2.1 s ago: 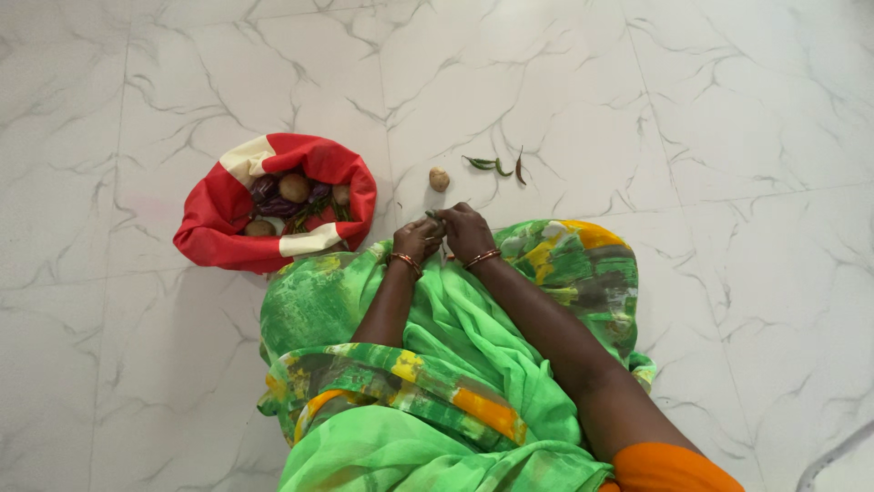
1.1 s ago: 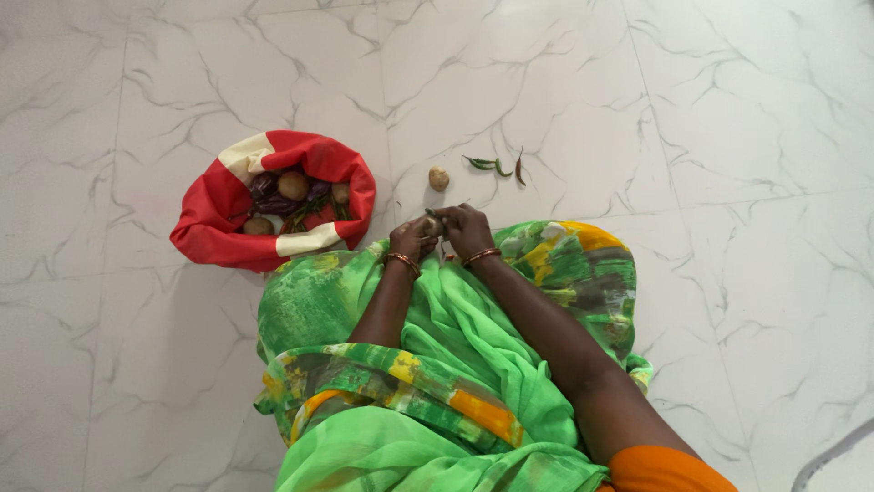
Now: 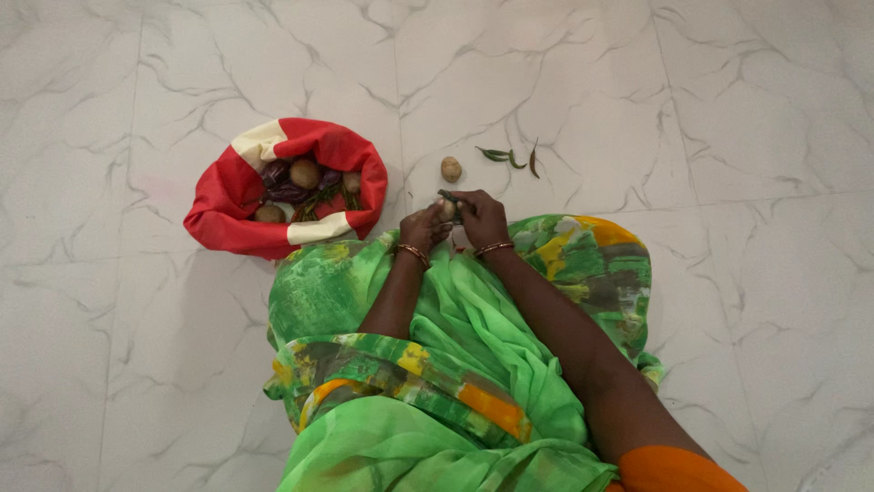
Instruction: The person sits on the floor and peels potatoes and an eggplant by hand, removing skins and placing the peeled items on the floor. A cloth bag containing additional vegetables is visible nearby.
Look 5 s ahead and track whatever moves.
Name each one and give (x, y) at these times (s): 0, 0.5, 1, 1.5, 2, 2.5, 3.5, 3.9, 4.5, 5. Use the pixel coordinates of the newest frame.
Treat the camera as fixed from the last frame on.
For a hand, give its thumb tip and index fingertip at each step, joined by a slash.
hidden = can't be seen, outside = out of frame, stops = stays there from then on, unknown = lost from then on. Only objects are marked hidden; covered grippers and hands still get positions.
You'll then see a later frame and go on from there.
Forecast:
small dark green scrubbing scrap: (448, 197) (440, 199) (434, 201) (434, 201) (443, 200) (442, 201) (436, 204) stops
left hand: (439, 202)/(442, 208) (428, 199)/(433, 205) (425, 198)/(429, 201) (425, 199)/(429, 200) (431, 201)/(435, 205) (434, 205)/(438, 210) (420, 204)/(426, 207) stops
right hand: (461, 205)/(454, 192) (453, 207)/(447, 196) (447, 209)/(441, 198) (450, 213)/(441, 199) (451, 205)/(447, 195) (454, 206)/(448, 196) (448, 214)/(442, 202) stops

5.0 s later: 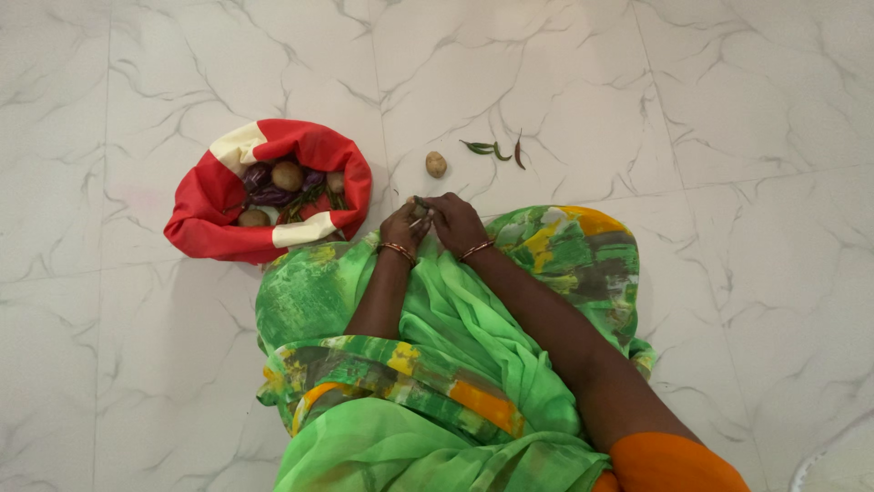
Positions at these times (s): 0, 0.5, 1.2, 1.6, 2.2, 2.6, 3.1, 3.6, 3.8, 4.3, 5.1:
left hand: (412, 200)/(418, 202) (413, 201)/(420, 201) (432, 212)/(427, 199) (437, 215)/(424, 203) (439, 212)/(422, 204) (443, 218)/(430, 210) (435, 213)/(427, 205) (430, 206)/(428, 203) (418, 199)/(412, 201) (418, 201)/(419, 198) (413, 191)/(420, 198)

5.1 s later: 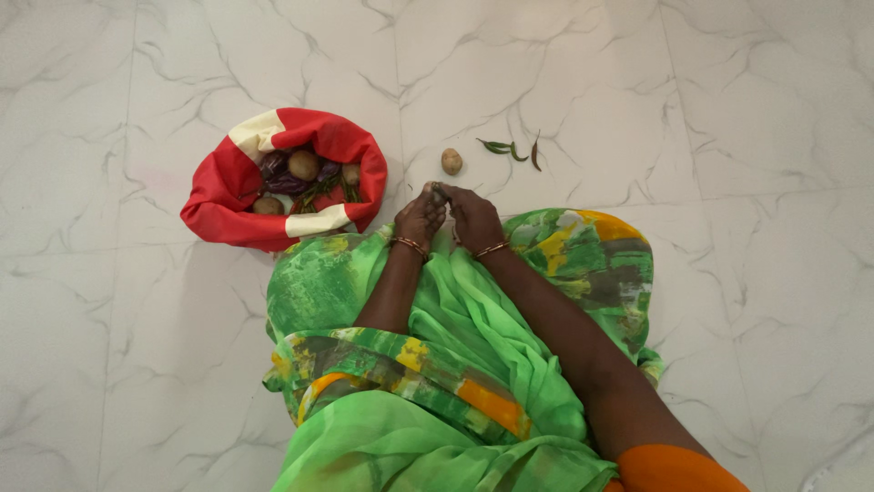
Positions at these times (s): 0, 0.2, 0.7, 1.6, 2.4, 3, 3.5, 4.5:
small dark green scrubbing scrap: (440, 194) (456, 192) (455, 195) (447, 192) (459, 190) stops
left hand: (428, 186)/(435, 194) (437, 187)/(441, 193) (436, 194)/(437, 191) (438, 189)/(437, 181) (441, 189)/(441, 180) (441, 189)/(439, 181) (440, 193)/(434, 180) (446, 196)/(444, 183)
right hand: (456, 204)/(446, 184) (466, 195)/(457, 176) stops

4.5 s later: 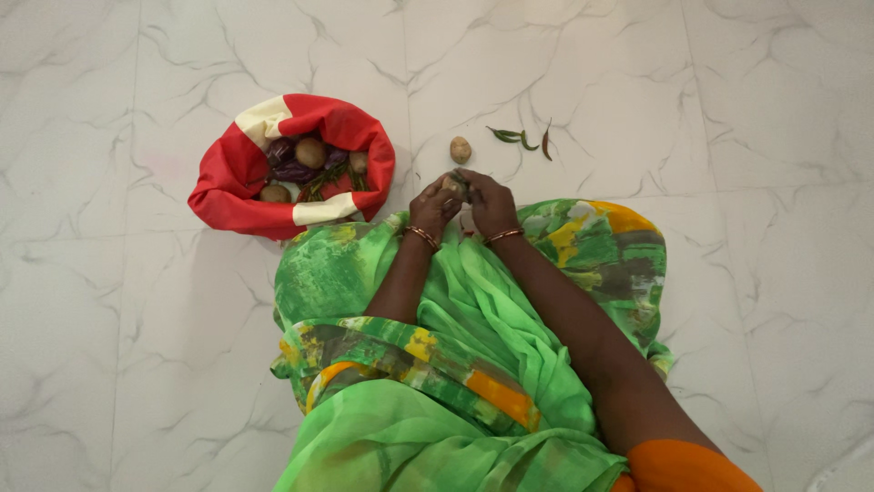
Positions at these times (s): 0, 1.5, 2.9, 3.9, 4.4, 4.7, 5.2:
left hand: (452, 189)/(451, 176) (453, 189)/(451, 179) (450, 192)/(451, 185) (444, 193)/(445, 186) (436, 189)/(435, 185) (441, 191)/(439, 185) (452, 195)/(451, 187)

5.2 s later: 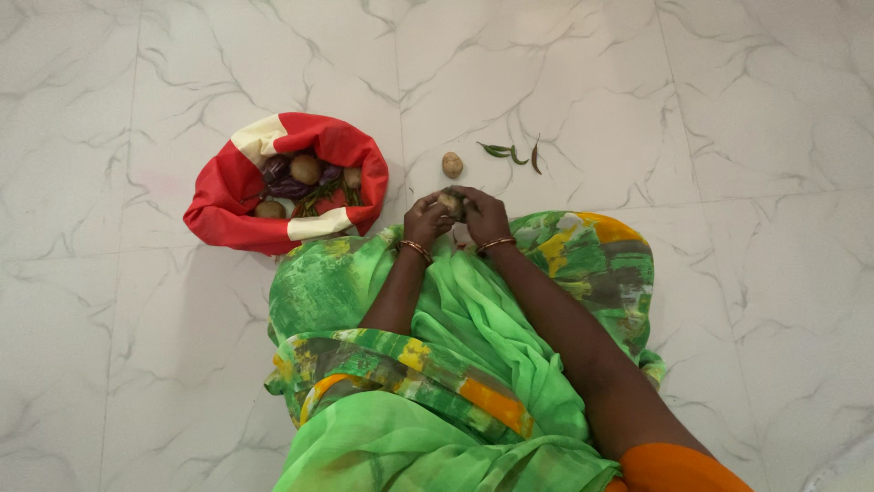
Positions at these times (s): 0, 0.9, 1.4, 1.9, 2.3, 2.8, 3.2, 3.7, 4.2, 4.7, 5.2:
small brown potato: (448, 204) (441, 198) (446, 200) (447, 197) (446, 197) (436, 194) (432, 188) (443, 196) (450, 196) (450, 196) (440, 189)
small dark green scrubbing scrap: (457, 204) (447, 201) (450, 197) (456, 199) (453, 193) (445, 194) (441, 194) (452, 198) (463, 195) (459, 192) (442, 191)
left hand: (444, 203)/(443, 196) (439, 198)/(438, 194) (442, 200)/(441, 197) (439, 195)/(444, 195) (440, 195)/(442, 189) (437, 192)/(436, 187) (429, 188)/(429, 183) (438, 191)/(440, 186) (448, 196)/(450, 196) (441, 190)/(444, 192) (431, 186)/(441, 189)

